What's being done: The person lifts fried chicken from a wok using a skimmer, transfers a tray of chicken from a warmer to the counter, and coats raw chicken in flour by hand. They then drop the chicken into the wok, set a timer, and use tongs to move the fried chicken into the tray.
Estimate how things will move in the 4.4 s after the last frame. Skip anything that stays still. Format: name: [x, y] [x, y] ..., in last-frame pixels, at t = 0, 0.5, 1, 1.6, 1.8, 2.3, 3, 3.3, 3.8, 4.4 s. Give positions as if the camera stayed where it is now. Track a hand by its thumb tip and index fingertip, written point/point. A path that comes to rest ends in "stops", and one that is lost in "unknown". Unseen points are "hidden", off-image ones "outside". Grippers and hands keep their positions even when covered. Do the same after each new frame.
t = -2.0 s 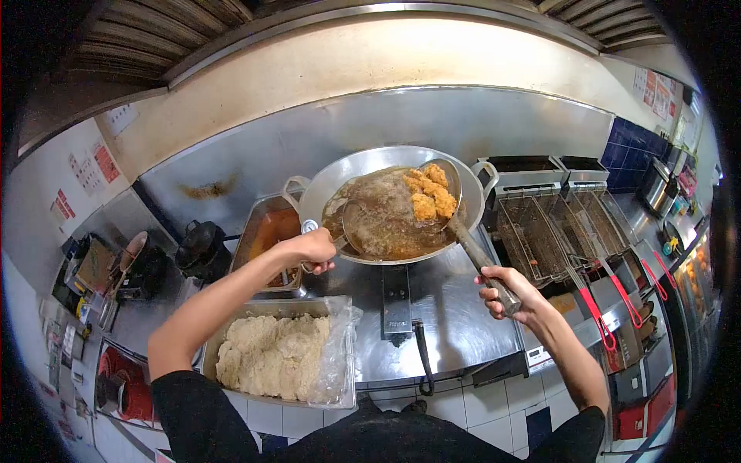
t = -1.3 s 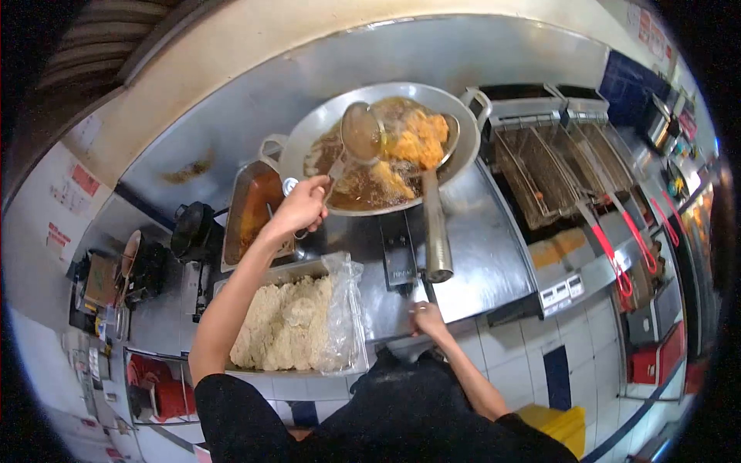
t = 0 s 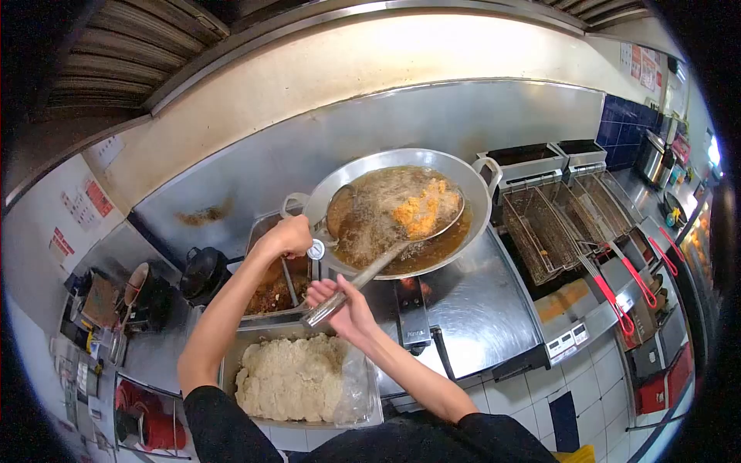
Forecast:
large long-handled metal skimmer: [404, 244] [441, 239] [449, 241] [434, 245] [446, 236] [477, 222] [463, 248] [449, 248] [433, 253] [432, 249]
small wire-handled mesh strainer: [336, 220] [345, 237] [353, 224] [384, 196] [366, 192] [351, 233] [369, 259] [356, 253] [362, 220] [381, 192]
batch of golden fried chicken pieces: [424, 208] [429, 204] [433, 208] [424, 212] [429, 206] [445, 196] [437, 217] [424, 218] [411, 216] [417, 210]
left hand: [299, 238]/[305, 235] [319, 248]/[327, 246] [349, 240]/[349, 245] [355, 227]/[357, 217] [336, 223]/[339, 215] [316, 257]/[318, 265] [342, 280]/[347, 283] [339, 281]/[345, 280] [364, 253]/[360, 246] [355, 248]/[356, 233]
right hand: [343, 277]/[325, 285] [436, 295]/[443, 304] [460, 290]/[461, 295] [443, 285]/[452, 294] [469, 275]/[479, 282] [519, 269]/[530, 273] [488, 305]/[495, 317] [470, 300]/[468, 305] [455, 284]/[446, 288] [458, 280]/[448, 285]

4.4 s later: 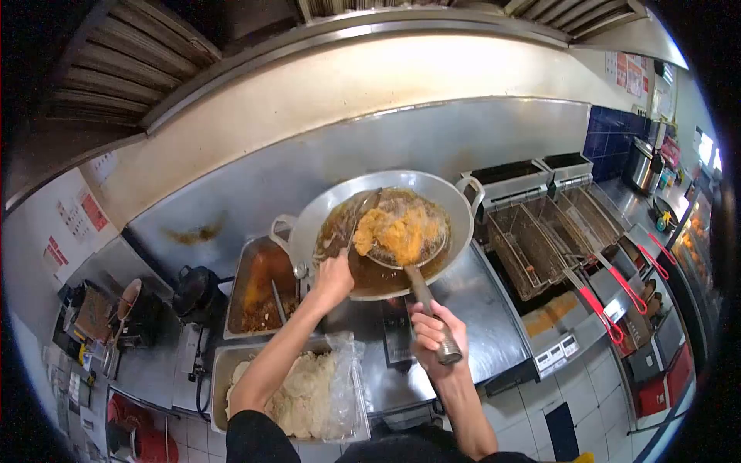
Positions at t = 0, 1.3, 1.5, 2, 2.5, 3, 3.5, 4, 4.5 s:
large long-handled metal skimmer: [411, 270] [407, 267] [405, 266] [403, 265] [399, 264] [405, 266] [410, 260] [408, 253] [398, 258]
small wire-handled mesh strainer: [362, 215] [341, 206] [355, 198] [369, 196] [368, 203] [345, 190] [357, 194] [394, 184] [378, 186]
batch of golden fried chicken pieces: [397, 233] [388, 229] [387, 228] [385, 227] [385, 228] [387, 227] [386, 222] [390, 217] [387, 222]
left hand: [338, 270]/[339, 255] [319, 232]/[321, 235] [323, 229]/[332, 223] [322, 223]/[336, 213] [327, 230]/[342, 218] [310, 216]/[321, 203] [320, 211]/[332, 206] [344, 205]/[357, 199] [330, 203]/[343, 194]
right hand: [434, 300]/[424, 304] [425, 305]/[419, 313] [419, 304]/[412, 311] [410, 307]/[409, 317] [395, 305]/[391, 308] [408, 307]/[404, 314] [424, 311]/[417, 319] [416, 304]/[411, 310] [388, 310]/[388, 325]

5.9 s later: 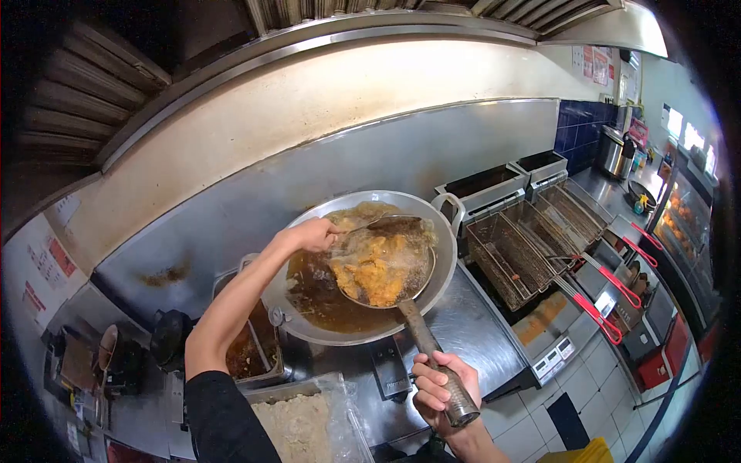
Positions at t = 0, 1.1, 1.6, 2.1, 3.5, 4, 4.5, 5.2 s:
large long-handled metal skimmer: [405, 304] [396, 300] [398, 298] [400, 302] [375, 316] [376, 338] [404, 318] [406, 307]
small wire-handled mesh strainer: [382, 223] [326, 236] [356, 218] [364, 216] [321, 263] [360, 213] [370, 205] [381, 211]
batch of golden fried chicken pieces: [379, 269] [361, 264] [367, 258] [376, 257] [369, 276] [355, 298] [388, 279] [390, 266]
left hand: [332, 236]/[343, 231] [287, 247]/[290, 249] [315, 228]/[309, 225] [320, 223]/[312, 221] [259, 284]/[254, 275] [312, 226]/[307, 222] [342, 211]/[340, 211] [337, 206]/[350, 206]
right hand: [440, 352]/[432, 357] [460, 347]/[441, 356] [454, 350]/[437, 357] [434, 358]/[424, 362] [389, 372]/[383, 378] [418, 375]/[412, 382] [439, 355]/[434, 360] [423, 356]/[419, 361]

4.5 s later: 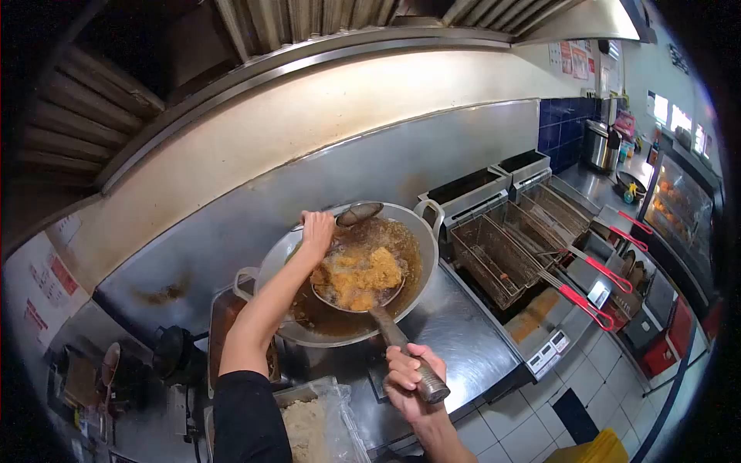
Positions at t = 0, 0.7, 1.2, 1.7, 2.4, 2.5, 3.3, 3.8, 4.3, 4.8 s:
large long-handled metal skimmer: [377, 311] [381, 303] [379, 297] [383, 294] [385, 298] [386, 299] [367, 315] [368, 310] [364, 307] [369, 297]
small wire-handled mesh strainer: [352, 215] [361, 219] [349, 224] [364, 207] [374, 205] [383, 215] [337, 220] [334, 232] [316, 222] [342, 219]
batch of golden fried chicken pieces: [360, 277] [364, 265] [364, 258] [368, 254] [368, 260] [369, 259] [347, 276] [348, 272] [343, 267] [351, 255]
left hand: [325, 222]/[324, 223] [320, 217]/[332, 217] [296, 229]/[318, 221] [333, 208]/[335, 209] [337, 199]/[352, 198] [336, 201]/[353, 203] [306, 224]/[309, 226] [286, 230]/[303, 227] [285, 226]/[286, 229] [304, 214]/[312, 215]
right hand: [414, 345]/[408, 350] [400, 348]/[396, 352] [383, 353]/[381, 361] [382, 351]/[380, 356] [384, 351]/[382, 358] [389, 351]/[381, 354] [383, 361]/[376, 366] [389, 355]/[381, 358] [382, 350]/[376, 354] [374, 355]/[373, 357]

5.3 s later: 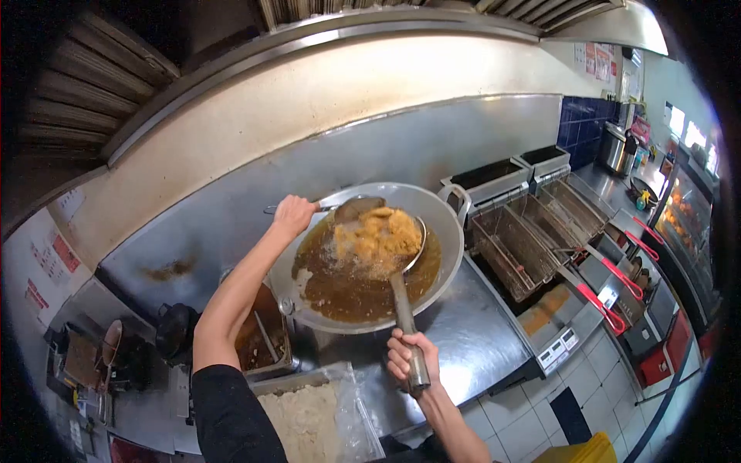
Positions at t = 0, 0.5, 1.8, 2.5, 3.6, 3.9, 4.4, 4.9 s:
large long-handled metal skimmer: [396, 278] [382, 285] [389, 318] [387, 320] [402, 317] [416, 318] [415, 285] [366, 313]
small wire-handled mesh strainer: [351, 208] [347, 212] [257, 217] [206, 313] [238, 349] stops
batch of golden fried chicken pieces: [377, 238] [360, 245] [356, 263] [354, 266] [372, 260] [386, 262] [379, 224] [327, 254]
left hand: [308, 210]/[313, 212] [314, 221]/[312, 224] [215, 296]/[217, 283] [204, 378]/[204, 374] [439, 396]/[453, 389] [465, 398]/[465, 394] [473, 374]/[474, 369] [428, 397]/[433, 395]
right hand: [408, 336]/[400, 336] [406, 347]/[402, 343] [442, 419]/[434, 410] [442, 421]/[434, 413] [453, 429]/[442, 422] [468, 426]/[458, 420] [478, 405]/[465, 400] [430, 429]/[414, 423]

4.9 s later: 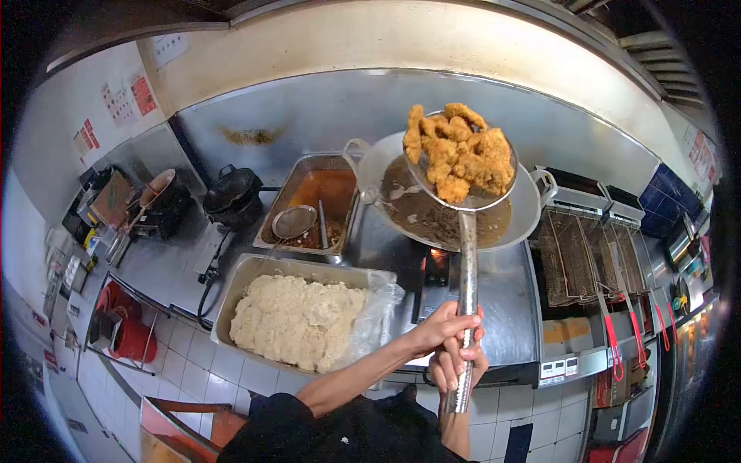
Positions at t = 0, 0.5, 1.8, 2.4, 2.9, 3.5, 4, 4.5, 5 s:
large long-handled metal skimmer: [467, 215] [414, 236] [272, 178] [272, 233] [280, 235] [273, 243] [263, 234] [265, 241] [262, 227]
small wire-handled mesh strainer: [291, 226] [291, 226] [291, 226] [291, 226] [291, 226] [254, 235] [246, 223] [231, 219] [231, 219]
batch of golden fried chicken pieces: [459, 152] [420, 174] [260, 129] [262, 194] [270, 196] [265, 201] [259, 197] [276, 201] [292, 196]
left hand: [479, 319]/[481, 321] [402, 334]/[410, 334] [292, 268]/[301, 266] [288, 290]/[298, 294] [232, 269]/[229, 260] [218, 241]/[222, 251] [216, 226]/[214, 223] [244, 289]/[244, 280] [218, 255]/[217, 248]
right hand: [469, 349]/[461, 336] [381, 358]/[375, 344] [281, 291]/[277, 281] [283, 307]/[278, 304] [286, 309]/[286, 311] [267, 315]/[272, 314] [253, 295]/[259, 298] [218, 301]/[222, 303] [229, 304]/[231, 307]

